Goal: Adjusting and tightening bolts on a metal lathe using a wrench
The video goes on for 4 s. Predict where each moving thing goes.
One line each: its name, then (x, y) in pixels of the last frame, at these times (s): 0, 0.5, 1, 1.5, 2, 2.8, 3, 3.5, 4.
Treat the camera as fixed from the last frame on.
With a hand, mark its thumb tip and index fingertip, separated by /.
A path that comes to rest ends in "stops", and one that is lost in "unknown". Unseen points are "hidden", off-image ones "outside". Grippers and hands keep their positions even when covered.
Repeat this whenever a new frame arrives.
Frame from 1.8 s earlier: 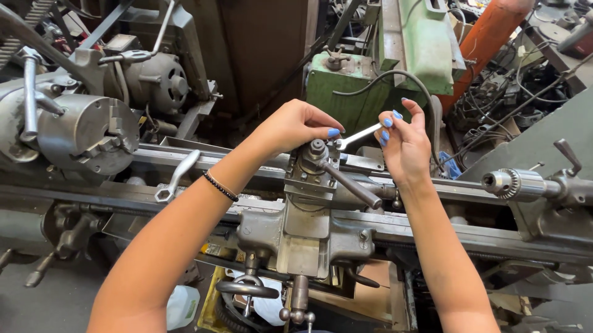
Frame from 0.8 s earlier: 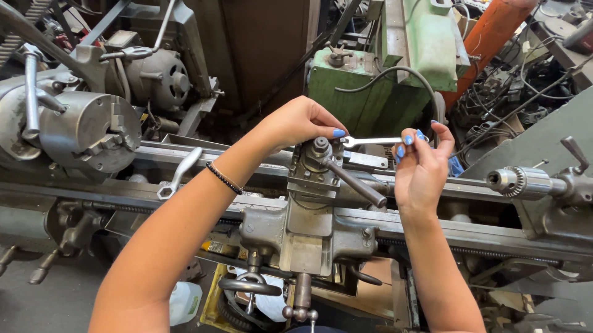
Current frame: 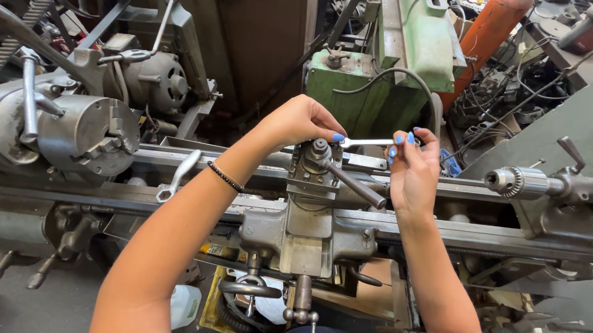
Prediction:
small silver open-end wrench: (376, 142) (361, 171) (372, 178) hidden hidden (417, 153) (420, 148) (429, 131) (395, 121)
left hand: (340, 140)/(345, 130) (351, 113)/(351, 144) (335, 118)/(346, 122) (280, 161)/(292, 144) (285, 155)/(295, 146) (287, 154)/(287, 146) (284, 155)/(279, 149) (287, 157)/(280, 156) (286, 154)/(288, 147)
right hand: (411, 138)/(420, 131) (386, 214)/(391, 206) (389, 227)/(398, 229) (358, 171)/(356, 148) (347, 166)/(338, 156) (349, 168)/(364, 163) (361, 165)/(360, 147) (448, 115)/(442, 124) (415, 122)/(407, 121)

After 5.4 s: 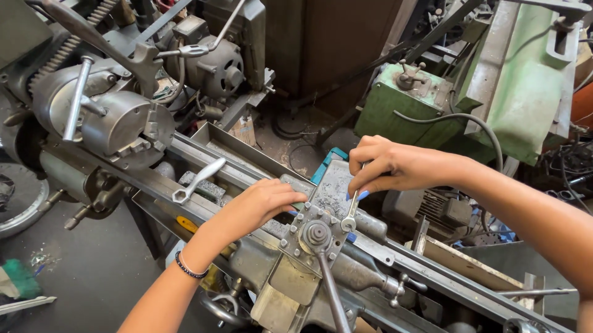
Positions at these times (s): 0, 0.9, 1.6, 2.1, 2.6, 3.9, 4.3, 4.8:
small silver open-end wrench: (356, 198) (351, 199) (354, 202) (353, 206) (355, 205) (367, 210) (376, 215) (372, 243)
right hand: (360, 197)/(347, 196) (353, 195)/(343, 197) (358, 198)/(344, 200) (357, 202)/(344, 203) (360, 200)/(349, 200) (373, 207)/(361, 204) (383, 217)/(377, 207) (427, 280)/(386, 243)

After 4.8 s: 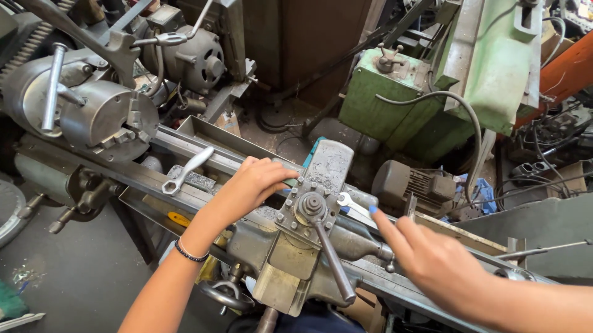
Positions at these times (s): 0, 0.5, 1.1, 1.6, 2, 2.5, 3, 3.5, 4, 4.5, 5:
small silver open-end wrench: (365, 213) (356, 228) (348, 113) (323, 173) (317, 167) (322, 170) (327, 175) (341, 161) (322, 174) stops
right hand: (419, 243)/(378, 211) (374, 268)/(357, 235) (366, 128)/(347, 114) (309, 173)/(330, 165) (300, 171)/(322, 160) (301, 169)/(326, 159) (306, 167)/(333, 159) (333, 166)/(349, 156) (302, 165)/(330, 155) (302, 164)/(332, 153) (308, 158)/(338, 155)

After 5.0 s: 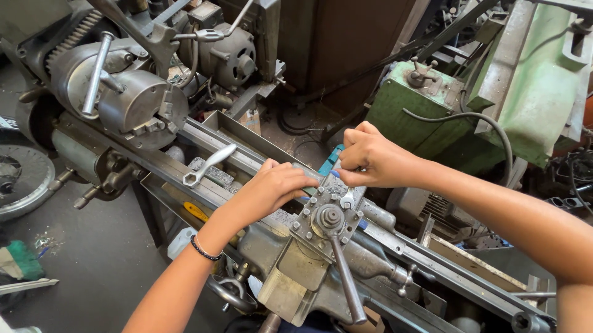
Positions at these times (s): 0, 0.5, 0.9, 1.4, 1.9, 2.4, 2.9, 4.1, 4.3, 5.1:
small silver open-end wrench: (350, 192) (350, 192) (353, 186) (353, 188) (356, 188) (361, 188) (363, 187) (362, 167) (372, 147) (381, 217)
left hand: (308, 196)/(315, 188) (308, 196)/(315, 187) (308, 196)/(314, 186) (308, 196)/(310, 187) (310, 196)/(310, 186) (312, 199)/(312, 187) (314, 197)/(312, 185) (350, 177)/(360, 182) (345, 182)/(357, 184) (354, 198)/(364, 196)
right hand: (333, 174)/(365, 174) (335, 172)/(367, 174) (355, 209)/(360, 186) (354, 206)/(360, 184) (354, 204)/(367, 183) (357, 208)/(374, 184) (358, 208)/(375, 184) (352, 139)/(376, 156) (381, 154)/(389, 167) (395, 219)/(398, 240)

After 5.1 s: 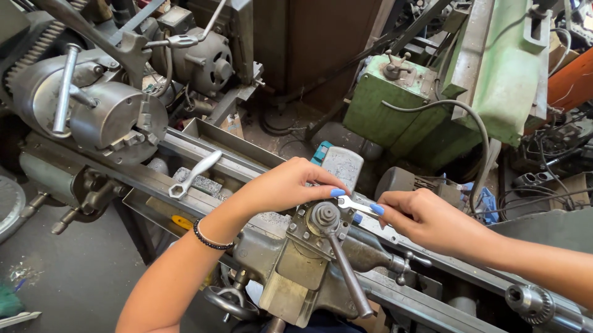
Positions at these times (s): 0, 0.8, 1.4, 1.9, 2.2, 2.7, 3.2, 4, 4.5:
small silver open-end wrench: (367, 209) (368, 203) (367, 200) (364, 201) (360, 200) (357, 198) (335, 190) (420, 107) (385, 155)
left hand: (338, 193)/(348, 191) (337, 198)/(346, 191) (337, 197)/(345, 190) (339, 168)/(350, 176) (322, 148)/(351, 157) (322, 149)/(347, 151) (317, 154)/(300, 118) (341, 194)/(333, 199) (332, 191)/(331, 187)
right hand: (380, 210)/(385, 230) (377, 201)/(385, 218) (375, 202)/(382, 215) (367, 207)/(382, 211) (367, 206)/(378, 209) (364, 194)/(380, 201) (324, 170)/(333, 166) (441, 82)/(439, 123) (393, 154)/(406, 165)

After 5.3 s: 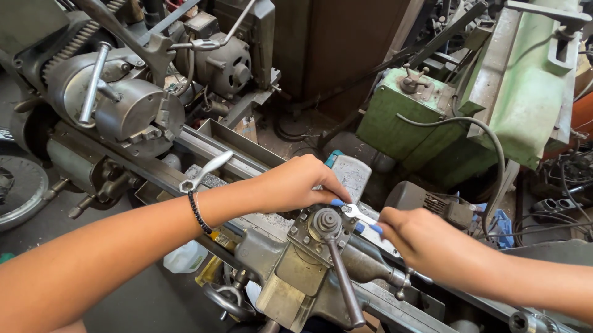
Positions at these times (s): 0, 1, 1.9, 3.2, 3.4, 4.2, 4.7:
small silver open-end wrench: (371, 222) (362, 207) (354, 209) (348, 195) (343, 194) (333, 179) (331, 184)
left hand: (339, 201)/(349, 199) (334, 199)/(347, 199) (330, 198)/(338, 197) (307, 178)/(315, 171) (304, 183)/(313, 181) (342, 203)/(349, 188) (341, 209)/(348, 189)
right hand: (380, 227)/(385, 239) (365, 207)/(373, 222) (358, 206)/(360, 214) (329, 183)/(361, 179) (317, 181)/(343, 178) (296, 133)/(297, 112) (293, 144)/(301, 135)

